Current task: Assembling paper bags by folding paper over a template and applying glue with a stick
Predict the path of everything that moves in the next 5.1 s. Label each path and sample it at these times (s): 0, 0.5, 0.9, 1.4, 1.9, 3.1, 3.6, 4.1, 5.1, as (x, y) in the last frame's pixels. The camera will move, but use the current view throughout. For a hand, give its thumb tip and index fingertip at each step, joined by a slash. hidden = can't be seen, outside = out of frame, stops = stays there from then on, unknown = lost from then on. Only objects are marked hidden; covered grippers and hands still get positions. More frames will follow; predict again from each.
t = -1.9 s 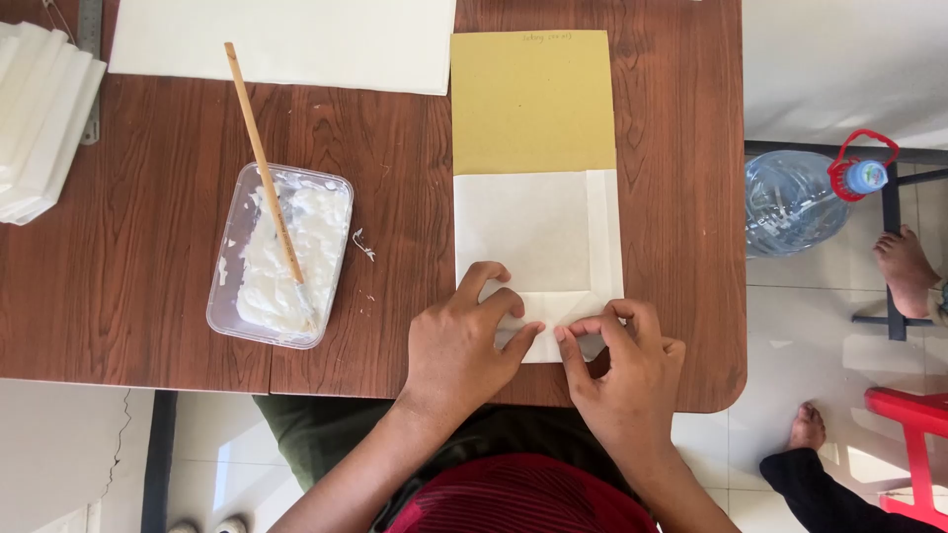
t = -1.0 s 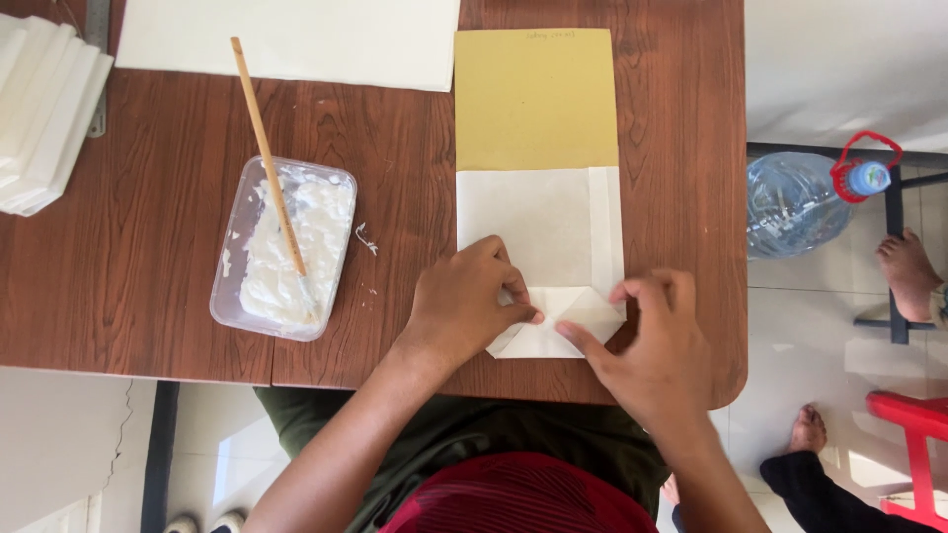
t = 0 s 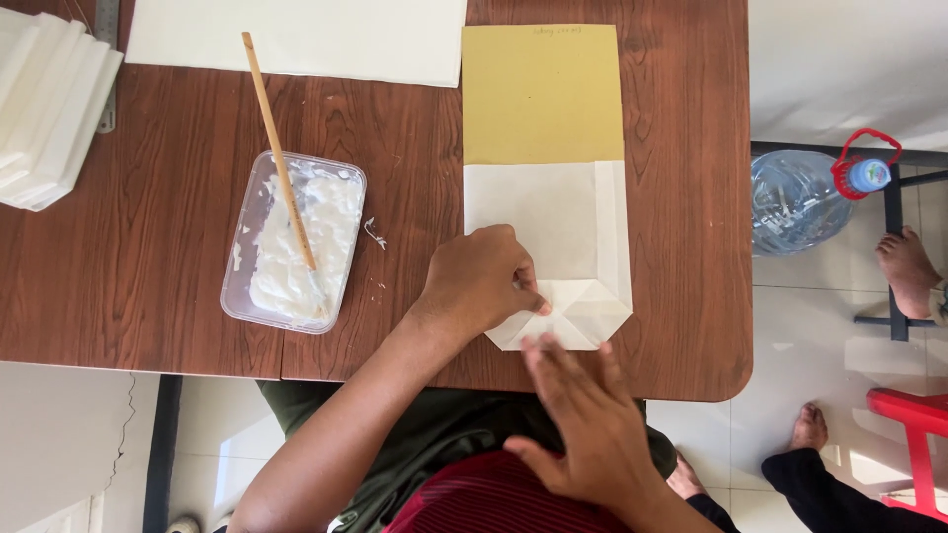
white paper bag: (548, 252) (549, 250) (548, 249) (547, 249) (543, 248) (548, 308) (572, 329) (540, 302) hidden
yellow cardboard template: (542, 127) (542, 127) (542, 127) (542, 127) (542, 127) (553, 175) (566, 199) (545, 129) outside
left hand: (547, 309)/(524, 303) (549, 306)/(525, 303) (547, 308)/(524, 302) (543, 298)/(522, 302) (541, 309)/(528, 272) (530, 391)/(537, 393) (509, 388)/(500, 368) (529, 157)/(517, 117) outside
right hand: (502, 440)/(532, 349) (526, 412)/(558, 326) (539, 404)/(567, 326) (528, 404)/(552, 322) (597, 332)/(596, 295) unknown

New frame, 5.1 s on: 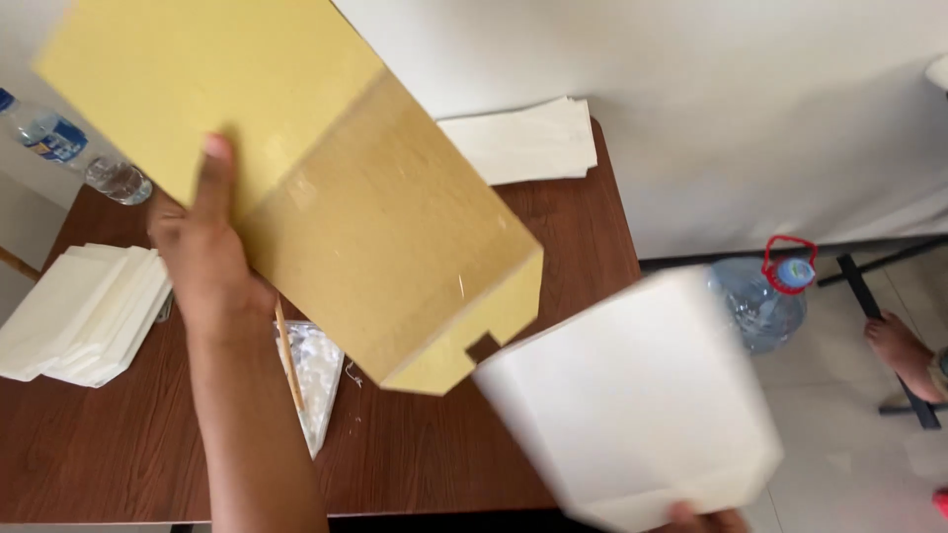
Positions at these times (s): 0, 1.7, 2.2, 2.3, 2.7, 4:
white paper bag: hidden (74, 341) (69, 303) (77, 299) (60, 305) (60, 305)
yellow cardboard template: (318, 178) (488, 317) (488, 317) (488, 317) (488, 317) (523, 359)
white paper sheet: (296, 197) (296, 197) (296, 197) (296, 197) (296, 197) (321, 188)
left hand: (227, 139)/(217, 159) outside outside outside outside (321, 176)/(323, 188)

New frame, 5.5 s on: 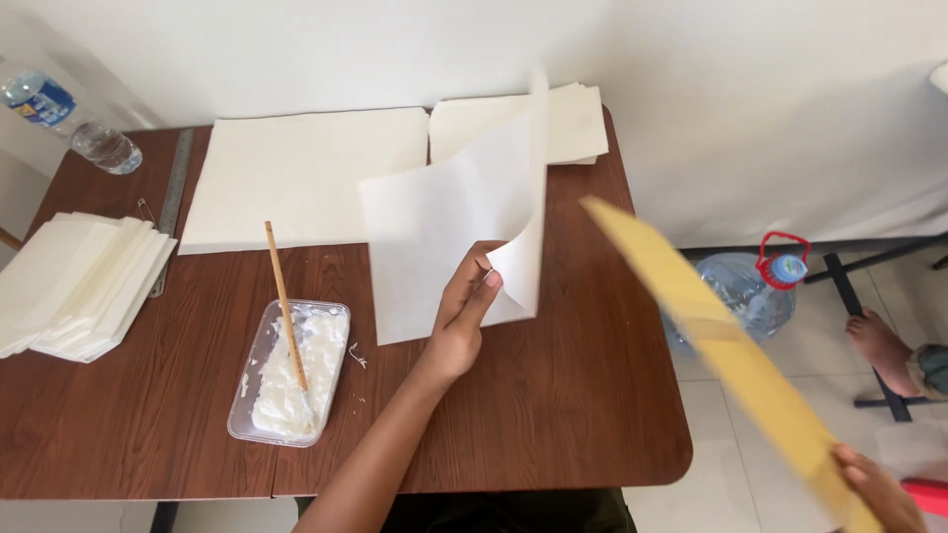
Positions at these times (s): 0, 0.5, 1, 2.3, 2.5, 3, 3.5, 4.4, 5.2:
yellow cardboard template: (733, 355) (888, 247) (623, 293) (519, 297) (532, 300) (531, 286) (526, 285) stops
white paper sheet: (452, 237) (496, 301) (494, 341) (439, 341) (439, 341) (439, 341) (439, 341) (449, 352) (453, 353)
left hand: (497, 271)/(494, 291) (578, 356)/(583, 347) (558, 374)/(549, 307) (471, 387)/(443, 322) (469, 384)/(450, 325) (464, 386)/(444, 327) (465, 389)/(430, 325) (493, 421)/(446, 322) (491, 419)/(447, 322)
right hand: outside/(849, 467) (923, 463)/(919, 419) (768, 448)/(743, 409) (556, 425)/(561, 371) (566, 431)/(579, 384) (570, 415)/(570, 373) (573, 417)/(581, 366) (570, 414)/(572, 369) (573, 411)/(569, 369)

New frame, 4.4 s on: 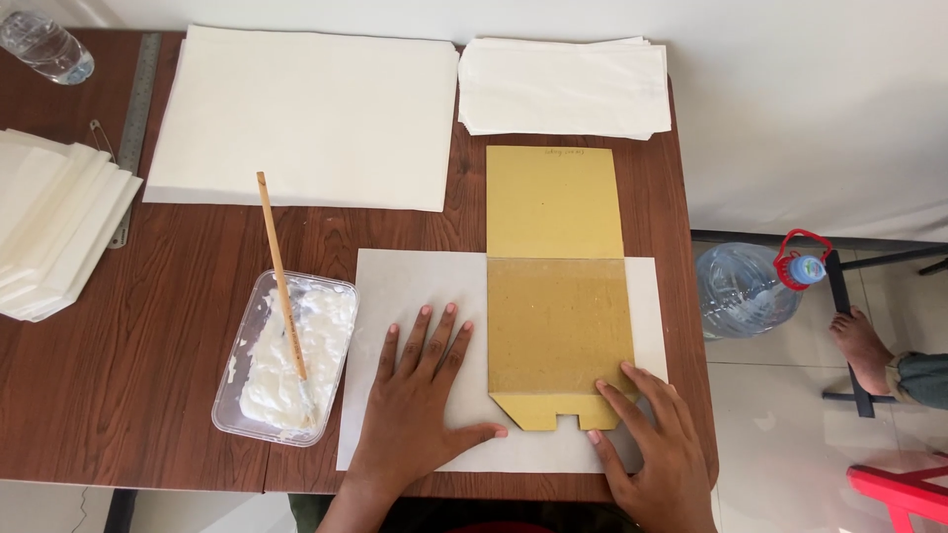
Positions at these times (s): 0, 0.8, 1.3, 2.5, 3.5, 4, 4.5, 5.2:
yellow cardboard template: (558, 284) (557, 279) (557, 279) (564, 221) stops
white paper sheet: (474, 360) (474, 356) (474, 356) (474, 356) (474, 356) (468, 355) (473, 358) (561, 350)
left hand: (510, 431)/(469, 321) (508, 429)/(470, 320) (510, 430)/(470, 321) (452, 423)/(424, 355) (433, 490)/(364, 439) (439, 450)/(354, 423) (447, 429)/(392, 415) (589, 452)/(628, 451)
right hand: (595, 431)/(602, 383) (598, 427)/(598, 382) (599, 428)/(600, 382) (594, 423)/(596, 384) (602, 419)/(595, 387) (597, 422)/(595, 389) (596, 424)/(596, 390) (627, 441)/(618, 384)

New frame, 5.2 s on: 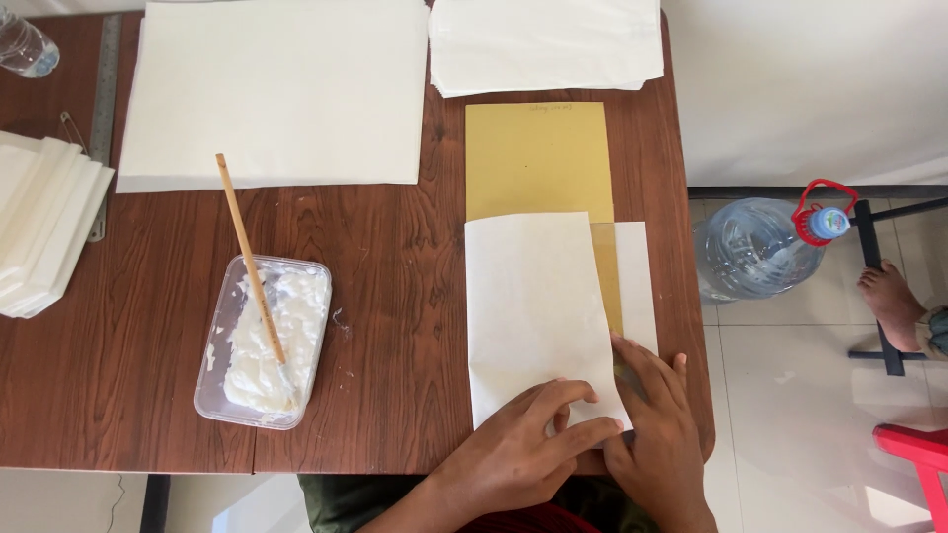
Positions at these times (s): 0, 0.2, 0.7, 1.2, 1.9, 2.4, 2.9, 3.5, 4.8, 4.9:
yellow cardboard template: (539, 185) (539, 185) (539, 185) (539, 185) (539, 185) (539, 185) (539, 212) (549, 228) stops
white paper sheet: (545, 323) (548, 329) (548, 330) (545, 335) (543, 342) (547, 344) (542, 367) (537, 384) stops
left hand: (572, 427)/(610, 426) (560, 435)/(608, 429) (529, 367)/(555, 334) (520, 358)/(517, 274) (523, 375)/(528, 283) (526, 384)/(519, 267) (518, 411)/(517, 287) (516, 425)/(520, 300) stops
right hand: (618, 413)/(608, 355) (635, 395)/(624, 341) (655, 389)/(649, 342) (657, 388)/(653, 358) (650, 386)/(639, 366) (616, 370)/(614, 329) (555, 173)/(549, 145) (505, 149)/(547, 134) (500, 150)/(538, 135) (498, 148)/(537, 134)

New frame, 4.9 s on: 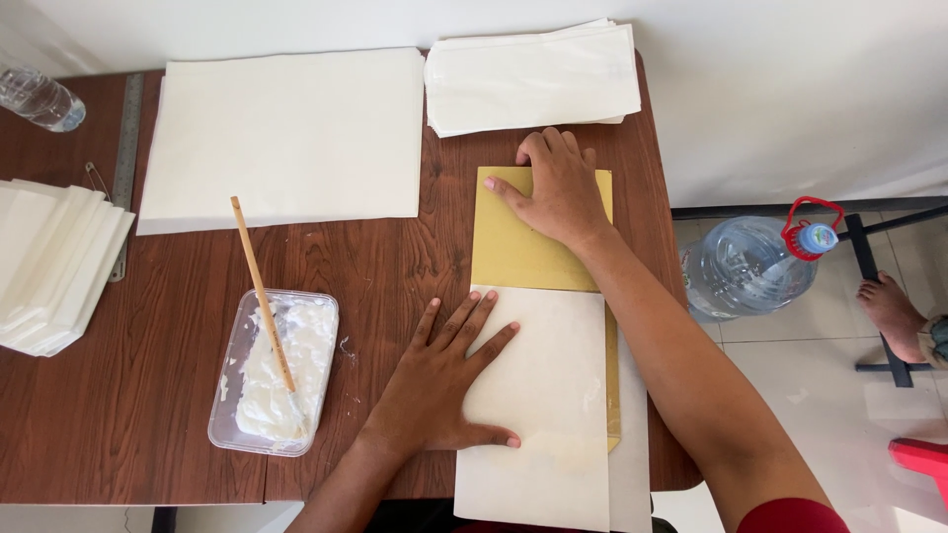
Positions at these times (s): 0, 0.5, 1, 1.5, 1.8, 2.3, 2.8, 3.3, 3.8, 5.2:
yellow cardboard template: (539, 255) (528, 263) (528, 263) (528, 263) (487, 243) (500, 233) (497, 226) (492, 230) (487, 227) (503, 243)
white paper sheet: (539, 406) (543, 409) (539, 405) (514, 401) (513, 396) (513, 397) (511, 383) (514, 385) (518, 389) (524, 397)
left hand: (523, 448)/(517, 323) (526, 450)/(518, 325) (527, 415)/(516, 324) (522, 381)/(479, 326) (546, 352)/(528, 276) (545, 353)/(539, 281) (546, 345)/(538, 268) (546, 341)/(532, 261) (539, 334)/(530, 260) (471, 381)/(446, 347)
right hand: (490, 182)/(526, 168) (531, 182)/(544, 175) (657, 398)/(642, 367) (614, 371)/(590, 341) (627, 393)/(613, 361) (619, 385)/(613, 358) (621, 388)/(616, 365) (606, 474)/(599, 456) (592, 489)/(596, 469) (571, 277)/(560, 256)

